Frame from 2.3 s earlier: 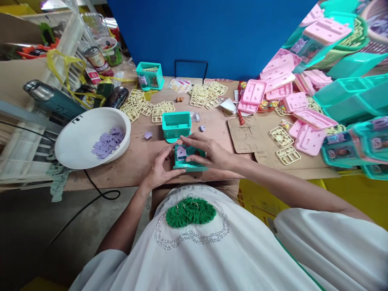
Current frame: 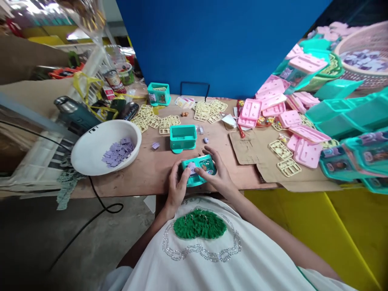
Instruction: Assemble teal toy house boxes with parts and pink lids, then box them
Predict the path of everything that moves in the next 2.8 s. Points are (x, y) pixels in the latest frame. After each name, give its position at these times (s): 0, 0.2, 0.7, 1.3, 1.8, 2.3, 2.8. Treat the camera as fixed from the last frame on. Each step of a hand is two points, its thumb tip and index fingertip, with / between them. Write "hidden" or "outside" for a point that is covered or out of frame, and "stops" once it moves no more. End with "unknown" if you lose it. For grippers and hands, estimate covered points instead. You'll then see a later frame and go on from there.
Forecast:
teal toy house box with purple panel: (198, 170) (192, 164) stops
left hand: (186, 167)/(184, 161) (184, 160)/(182, 155) (189, 172)/(177, 153) (188, 174)/(177, 155) (187, 174)/(174, 157) (188, 175)/(176, 156) (190, 174)/(178, 154)
right hand: (193, 168)/(201, 147) (189, 162)/(196, 144) (205, 155)/(200, 147) (208, 156)/(199, 153) (210, 155)/(199, 152) stops

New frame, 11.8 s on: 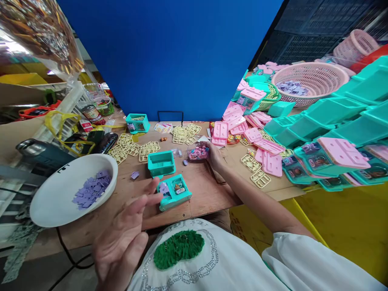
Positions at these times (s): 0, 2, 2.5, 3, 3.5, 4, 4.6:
teal toy house box with purple panel: (173, 192) hidden (176, 193) (171, 200) (179, 199) (183, 199) (186, 196)
small pink knob: hidden hidden (184, 175) (169, 192) (180, 199) (191, 208) hidden
right hand: (205, 141)/(202, 144) (195, 151)/(195, 152) (182, 175)/(189, 176) (170, 190)/(175, 193) (181, 198)/(183, 202) (193, 209)/(195, 212) (200, 209)/(200, 214)

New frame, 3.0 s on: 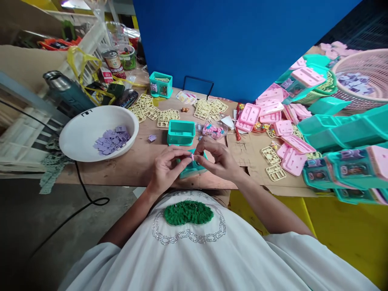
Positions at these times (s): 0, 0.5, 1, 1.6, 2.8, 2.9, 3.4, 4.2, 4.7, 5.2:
teal toy house box with purple panel: (193, 166) (195, 168) (200, 169) (202, 168) (201, 167) (200, 165) (197, 164) (195, 169) stops
small pink knob: (192, 158) (200, 167) (210, 178) hidden hidden hidden hidden hidden hidden hidden
bunch of cream plastic part frames: hidden hidden (189, 159) (190, 159) (188, 161) (189, 161) (190, 164) (192, 168) stops
left hand: (192, 162)/(190, 153) (201, 181)/(190, 159) (209, 186)/(197, 168) (213, 185)/(203, 168) (209, 183)/(202, 167) (208, 181)/(199, 165) (204, 182)/(193, 166) (198, 188)/(185, 152) (191, 173)/(191, 169) (189, 164)/(190, 169)
right hand: (194, 156)/(198, 160) (201, 166)/(203, 171) (212, 179)/(214, 182) (219, 181)/(218, 185) (218, 177)/(215, 184) (215, 174)/(214, 181) (208, 172)/(208, 179) (208, 186)/(205, 152) (203, 186)/(203, 157) (203, 185)/(203, 156)

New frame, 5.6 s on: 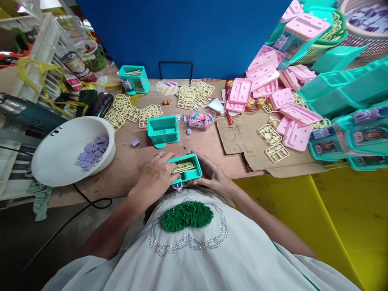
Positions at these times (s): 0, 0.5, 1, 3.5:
bunch of cream plastic part frames: (183, 167) (176, 158) (184, 164) (181, 165)
left hand: (176, 171)/(177, 172) (173, 160)/(173, 162) (179, 165)/(181, 166) (157, 170)/(161, 165)
right hand: (192, 184)/(190, 152) (193, 183)/(190, 151) (193, 183)/(191, 152) outside

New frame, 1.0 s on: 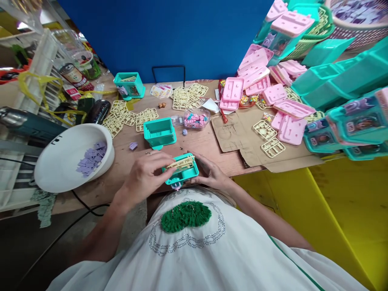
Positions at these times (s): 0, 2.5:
left hand: (174, 165)/(177, 166) (155, 172)/(160, 167)
right hand: (191, 183)/(187, 152) outside

